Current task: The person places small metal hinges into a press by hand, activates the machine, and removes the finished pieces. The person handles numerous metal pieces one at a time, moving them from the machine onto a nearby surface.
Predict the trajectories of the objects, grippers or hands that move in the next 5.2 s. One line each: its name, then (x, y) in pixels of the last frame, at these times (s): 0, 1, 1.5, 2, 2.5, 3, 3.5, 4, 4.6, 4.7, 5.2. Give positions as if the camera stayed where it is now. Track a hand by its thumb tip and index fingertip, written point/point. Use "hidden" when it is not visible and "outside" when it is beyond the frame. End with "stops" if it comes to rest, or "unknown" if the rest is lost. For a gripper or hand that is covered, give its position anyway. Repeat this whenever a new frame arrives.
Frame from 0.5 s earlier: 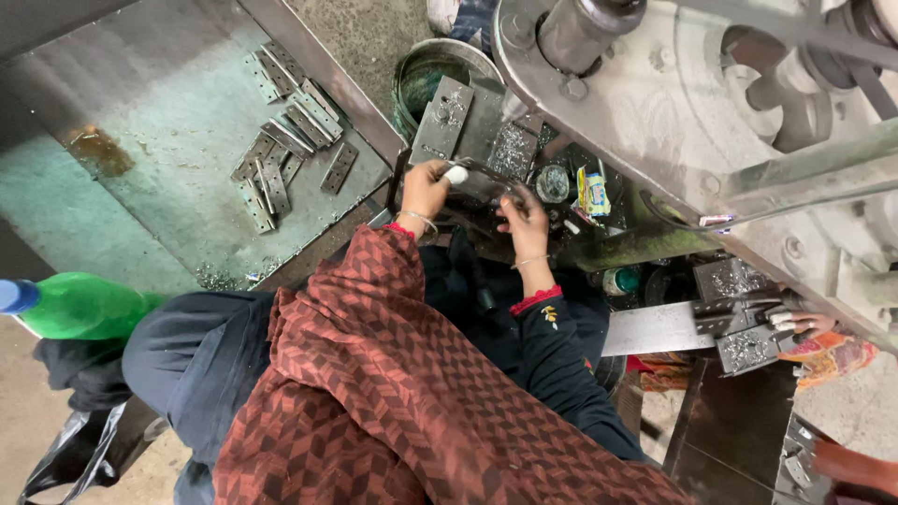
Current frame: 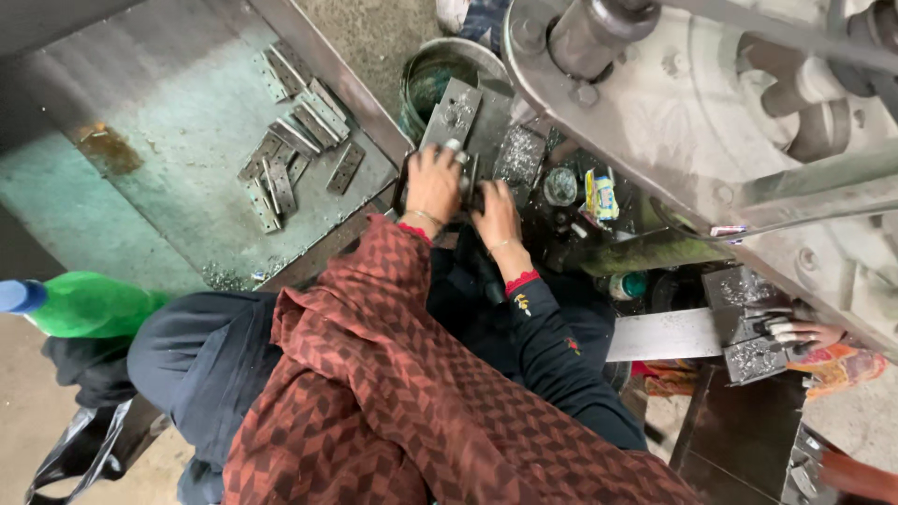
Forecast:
small metal hinge: (469, 178) (474, 142) (475, 128) (485, 118) (485, 110) (486, 109) (482, 121) stops
black padded press lever: (467, 252) (462, 260) (460, 258) (464, 256) (463, 263) (459, 269) (459, 263) stops
left hand: (455, 184)/(457, 160) (468, 172)/(466, 154) (462, 161)/(464, 147) (474, 159)/(471, 144) (468, 158)/(468, 145) (472, 156)/(467, 148) (438, 165)/(436, 145) (294, 164)/(289, 161) (292, 164)/(277, 153) (293, 181)/(270, 172) (291, 199)/(277, 170)
right hand: (481, 212)/(484, 186) (464, 290)/(479, 247) (460, 289)/(475, 247) (465, 290)/(479, 246) (464, 288)/(478, 247) (458, 293)/(473, 254) (460, 291)/(472, 247) (464, 287)/(474, 241) stops

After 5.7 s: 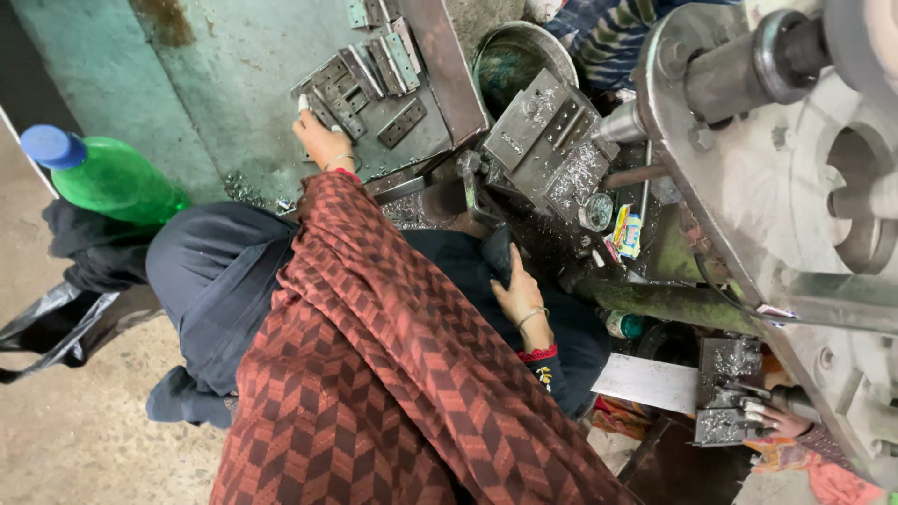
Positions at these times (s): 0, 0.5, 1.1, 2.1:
small metal hinge: (565, 129) (565, 129) (565, 129) (573, 110)
small metal hinge: (321, 114) (394, 120) (560, 163) (551, 150)
left hand: (331, 128)/(303, 104) (400, 139)/(378, 102) (526, 186)/(541, 161) (525, 181)/(529, 164)

